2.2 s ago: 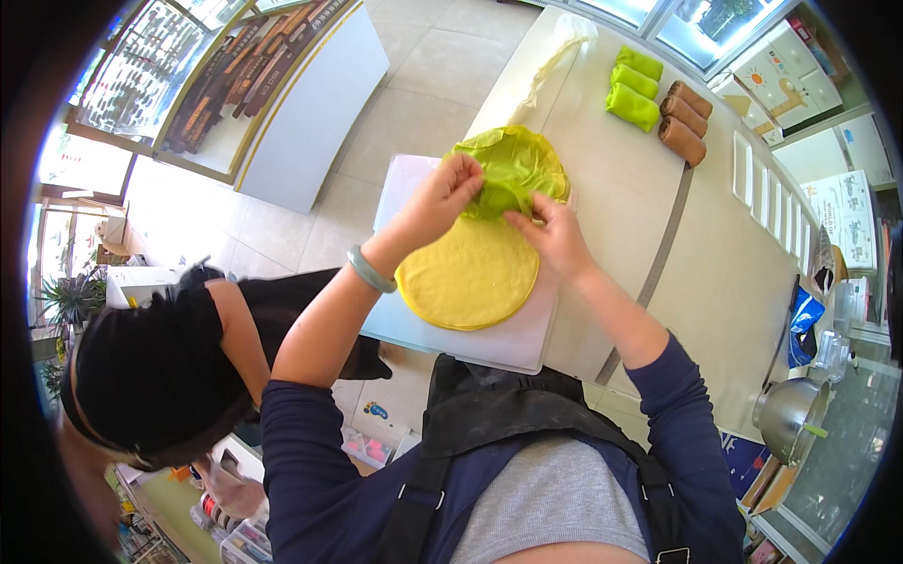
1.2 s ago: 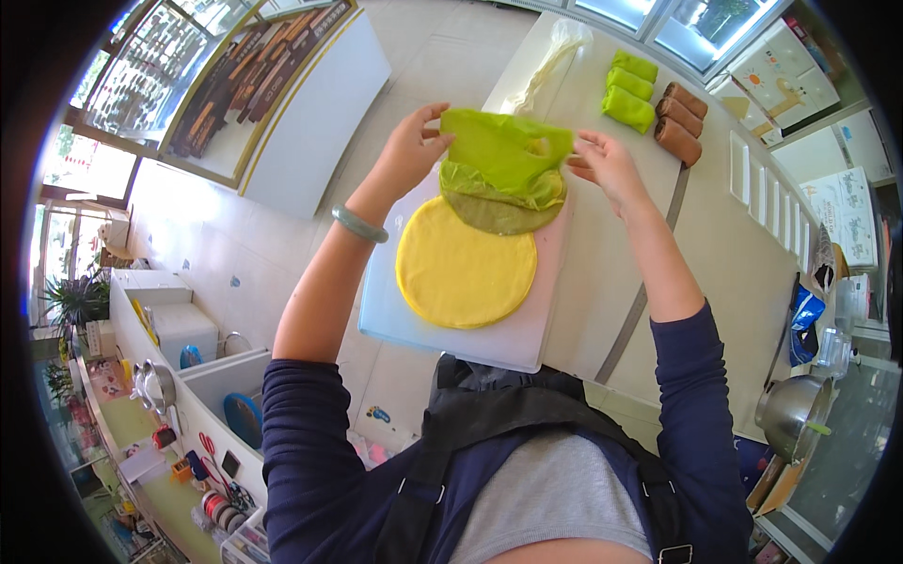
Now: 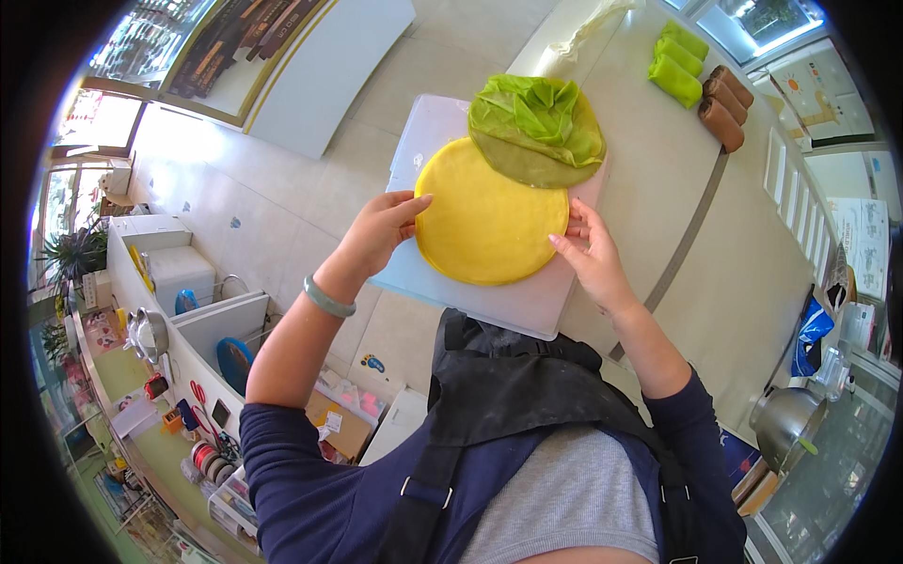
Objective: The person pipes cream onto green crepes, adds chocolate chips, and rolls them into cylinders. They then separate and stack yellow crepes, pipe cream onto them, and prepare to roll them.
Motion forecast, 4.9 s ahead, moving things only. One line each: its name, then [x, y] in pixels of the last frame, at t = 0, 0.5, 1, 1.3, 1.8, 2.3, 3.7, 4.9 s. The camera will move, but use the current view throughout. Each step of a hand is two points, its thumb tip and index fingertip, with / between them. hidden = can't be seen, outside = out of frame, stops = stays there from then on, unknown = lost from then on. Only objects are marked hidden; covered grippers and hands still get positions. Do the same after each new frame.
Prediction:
stack of yellow crepes: [491, 213] [538, 210] [501, 227] [485, 237] stops
thin round yellow crepe: hidden hidden hidden hidden hidden hidden [492, 242] [471, 229]
left hand: [429, 199]/[427, 200] [510, 246]/[518, 203] [436, 235]/[414, 177] [459, 292]/[461, 270] [481, 312]/[483, 306] [480, 288]/[486, 272] [525, 194]/[533, 184] [430, 204]/[439, 197]
right hand: [550, 237]/[569, 200] [550, 238]/[565, 200] [560, 252]/[565, 217] [539, 275]/[544, 252] [534, 305]/[532, 294] [544, 266]/[548, 249] [541, 209]/[548, 202] [496, 258]/[501, 252]

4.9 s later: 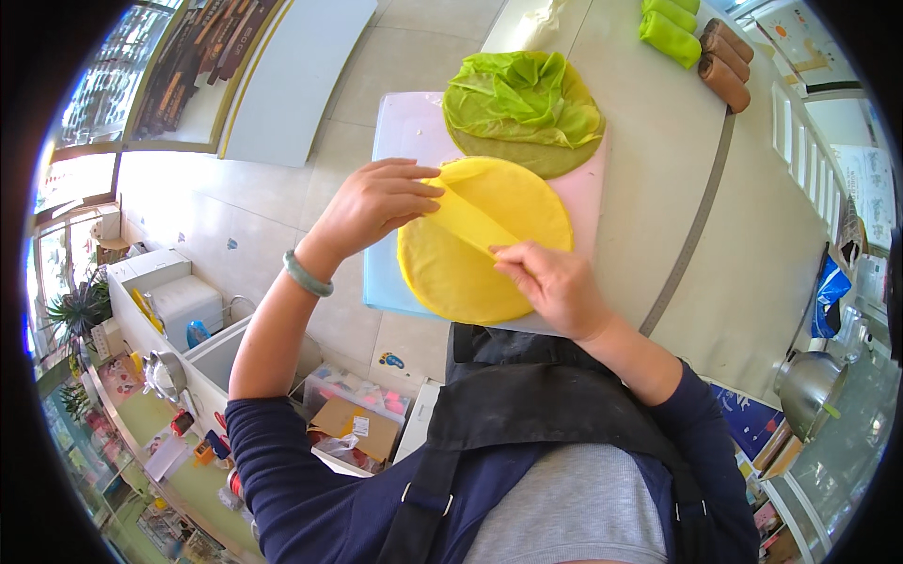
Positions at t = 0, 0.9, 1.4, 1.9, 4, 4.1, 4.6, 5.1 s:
thin round yellow crepe: [467, 233] [591, 384] [654, 179] [679, 161] stops
thin round yellow crepe: hidden hidden hidden hidden [477, 248] [477, 245] [479, 201] [698, 166]
left hand: [418, 213]/[426, 204] [532, 379]/[551, 369] [655, 116]/[646, 120] [545, 234]/[553, 222] [459, 273]/[452, 263] [449, 273]/[445, 264] [442, 167]/[440, 172] [579, 145]/[601, 127]
right hand: [499, 266]/[504, 259] [677, 399]/[688, 385] [701, 142]/[699, 144] [599, 263]/[600, 250] [496, 273]/[506, 269] [498, 263]/[506, 261] [516, 169]/[511, 175] [726, 191]/[708, 166]

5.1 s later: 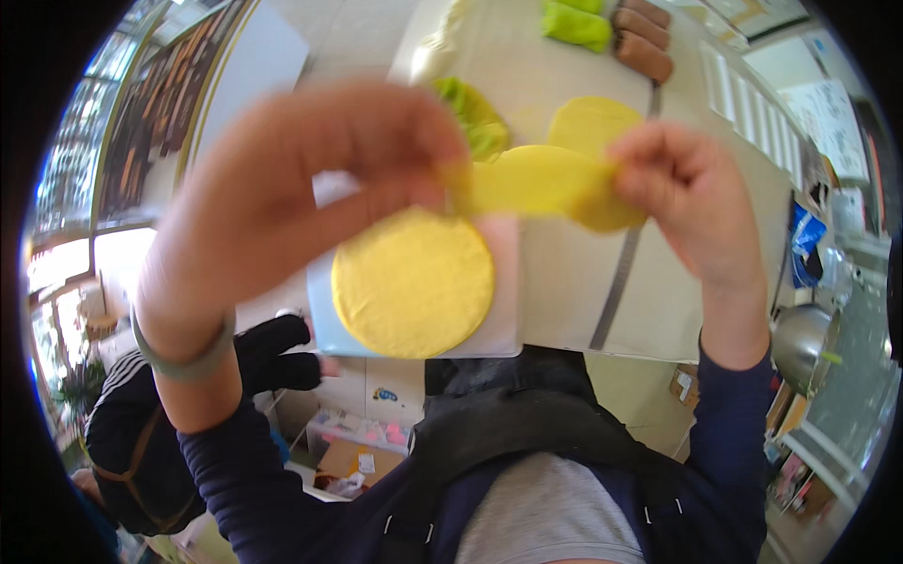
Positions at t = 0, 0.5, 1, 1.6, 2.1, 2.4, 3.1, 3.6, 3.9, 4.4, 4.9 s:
thin round yellow crepe: [543, 183] [628, 277] [601, 221] [589, 240] stops
left hand: [411, 203]/[432, 176] [606, 225]/[612, 224] [556, 270]/[572, 261] [541, 201]/[540, 184] [492, 215]/[486, 201] [426, 353]/[427, 336] [422, 356]/[417, 349] [413, 344]/[406, 336] [412, 349]/[407, 347] [410, 352]/[408, 343] [407, 346]/[400, 336]
right hand: [613, 189]/[590, 165] [688, 265]/[683, 251] [619, 285]/[618, 273] [638, 244]/[646, 242] [581, 268]/[588, 255] [479, 331]/[470, 323] [454, 352]/[454, 341] [431, 337]/[440, 324] [428, 344]/[439, 335] [428, 343]/[437, 340] [426, 341]/[430, 334]

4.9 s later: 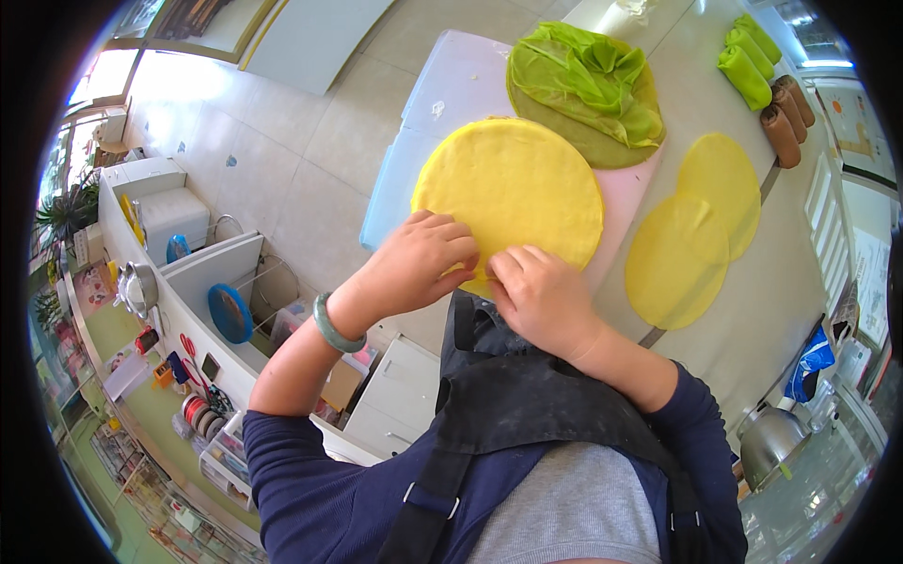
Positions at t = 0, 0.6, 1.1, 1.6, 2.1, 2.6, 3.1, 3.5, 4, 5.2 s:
torn yellow crepe: hidden [507, 206] [504, 209] [502, 218] [498, 219] [493, 217] [495, 222] [496, 217] [500, 211] [487, 204]
left hand: [468, 278]/[467, 264] [449, 272]/[457, 251] [458, 308]/[471, 261] [463, 323]/[475, 279] [442, 225]/[441, 216] [440, 206]/[417, 198] [442, 220]/[430, 220] [433, 226]/[420, 229] [462, 194]/[437, 209] [437, 146]/[432, 151]
right hand: [493, 281]/[502, 276] [475, 275]/[485, 269] [487, 256]/[493, 251] [477, 221]/[483, 222] [487, 234]/[491, 231] [480, 227]/[501, 223] [450, 214]/[463, 188] [462, 190]/[480, 190] [480, 230]/[490, 225] [518, 176]/[516, 174]

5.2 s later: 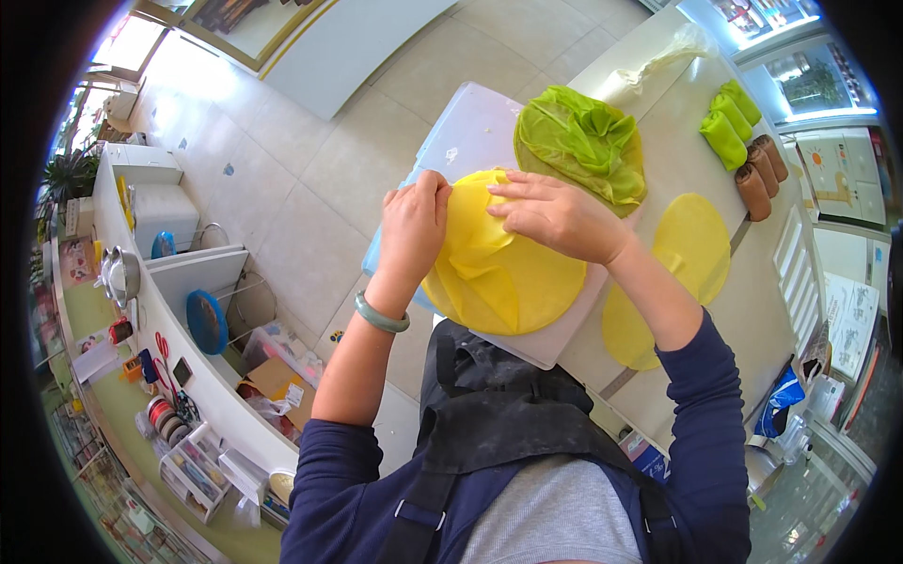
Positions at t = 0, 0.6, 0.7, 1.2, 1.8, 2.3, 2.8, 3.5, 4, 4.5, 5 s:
torn yellow crepe: [487, 245] [566, 284] [577, 299] [662, 388] [690, 372] [682, 385] [726, 417] [708, 432] stops
thin round yellow crepe: hidden hidden hidden hidden hidden hidden hidden hidden [497, 252] [508, 257] [543, 241]
left hand: [446, 187]/[441, 192] [437, 191]/[432, 197] [437, 191]/[432, 195] [643, 429]/[682, 368] [726, 371]/[716, 372] [680, 396]/[686, 382] [716, 414]/[731, 389] [449, 302]/[455, 283] [434, 265]/[444, 255] [481, 255]/[491, 236] [526, 182]/[527, 172]
right hand: [517, 222]/[515, 220] [631, 345]/[624, 339] [645, 370]/[641, 365] [713, 422]/[720, 411] [714, 386]/[721, 371] [713, 390]/[709, 373] [736, 446]/[749, 437] [633, 376]/[641, 366] [489, 308]/[492, 295] [507, 263]/[516, 259] [604, 231]/[600, 230]

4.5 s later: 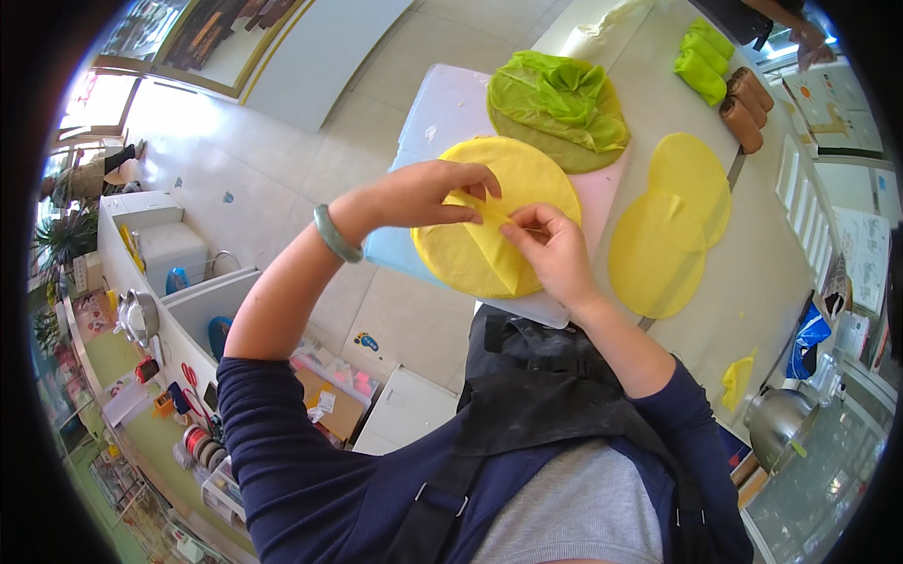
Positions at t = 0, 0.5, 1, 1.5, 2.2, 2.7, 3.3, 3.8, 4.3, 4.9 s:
torn yellow crepe: [736, 381] [736, 381] [736, 381] [736, 381] [736, 381] [728, 378] [733, 373] [764, 386] [771, 379] [767, 385]
thin round yellow crepe: [502, 221] [534, 200] [739, 329] [777, 264] [744, 261] stops
left hand: [474, 222]/[481, 203] [504, 145]/[503, 135] [718, 311]/[750, 303] [760, 253]/[763, 248] [695, 304]/[711, 302] [713, 372]/[728, 359] [723, 359]/[736, 357] [738, 401]/[753, 380] [775, 365]/[775, 360] [784, 379]/[785, 374]
right hand: [501, 226]/[511, 222] [591, 179]/[588, 180] [747, 350]/[753, 342] [783, 296]/[784, 295] [729, 356]/[735, 348] [720, 403]/[722, 406] [726, 390]/[726, 397] [778, 385]/[776, 384] [775, 389]/[771, 385] [763, 382]/[767, 369]

